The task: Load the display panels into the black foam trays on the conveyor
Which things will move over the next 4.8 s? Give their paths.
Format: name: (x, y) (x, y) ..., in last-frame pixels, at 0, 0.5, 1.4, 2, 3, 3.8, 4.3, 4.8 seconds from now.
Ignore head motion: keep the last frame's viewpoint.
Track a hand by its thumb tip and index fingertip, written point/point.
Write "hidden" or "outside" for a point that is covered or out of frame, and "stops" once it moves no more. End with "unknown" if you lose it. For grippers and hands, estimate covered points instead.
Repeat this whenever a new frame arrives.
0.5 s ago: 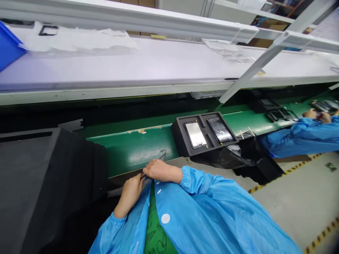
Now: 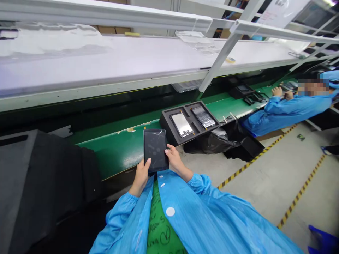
display panel: (156, 150) (183, 123) (181, 120) (184, 122) (184, 122) hidden hidden hidden
black foam tray: (12, 190) (12, 190) (12, 190) outside (154, 168) (188, 119) (189, 120) (193, 118)
left hand: (151, 158)/(153, 155) (147, 170)/(148, 169) (137, 176)/(138, 175) (119, 203)/(123, 198) (125, 204)/(116, 194) (172, 131)/(169, 129) (174, 132)/(171, 129) (177, 130)/(172, 127)
right hand: (166, 150)/(165, 145) (191, 121)/(191, 118) (177, 127)/(184, 121) outside (214, 156)/(209, 158) (217, 121)/(215, 116) (216, 123)/(213, 122) (218, 119)/(217, 118)

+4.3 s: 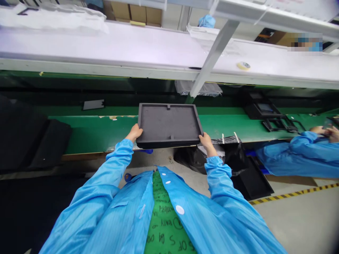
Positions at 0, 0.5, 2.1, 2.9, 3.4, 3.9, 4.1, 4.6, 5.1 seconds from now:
display panel: hidden hidden hidden hidden hidden (202, 115) (212, 118) (187, 121) (185, 123)
left hand: (143, 130)/(142, 126) (146, 128)/(145, 124) (84, 163)/(83, 164) unknown

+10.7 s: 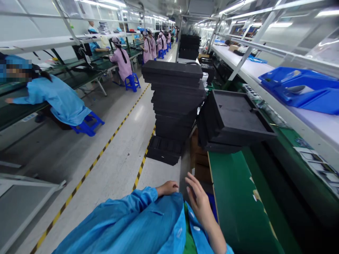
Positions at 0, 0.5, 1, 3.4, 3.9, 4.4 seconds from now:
display panel: hidden hidden hidden (245, 131) (258, 137) (277, 146)
right hand: (190, 190)/(186, 182) (192, 205)/(190, 199) (211, 199)/(210, 194) (252, 153)/(250, 155) unknown

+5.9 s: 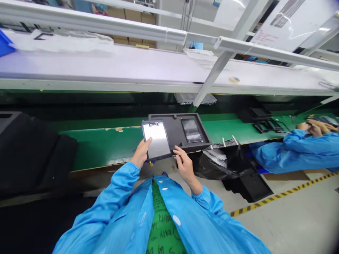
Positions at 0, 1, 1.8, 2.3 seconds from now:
display panel: (156, 139) (166, 135) (165, 131) (167, 130)
left hand: (152, 138)/(152, 137) (161, 133)/(157, 133) (177, 134)/(170, 126) (156, 148)/(154, 142)
right hand: (178, 156)/(172, 152) (190, 154)/(185, 151) (187, 146)/(182, 145) (173, 153)/(168, 153)

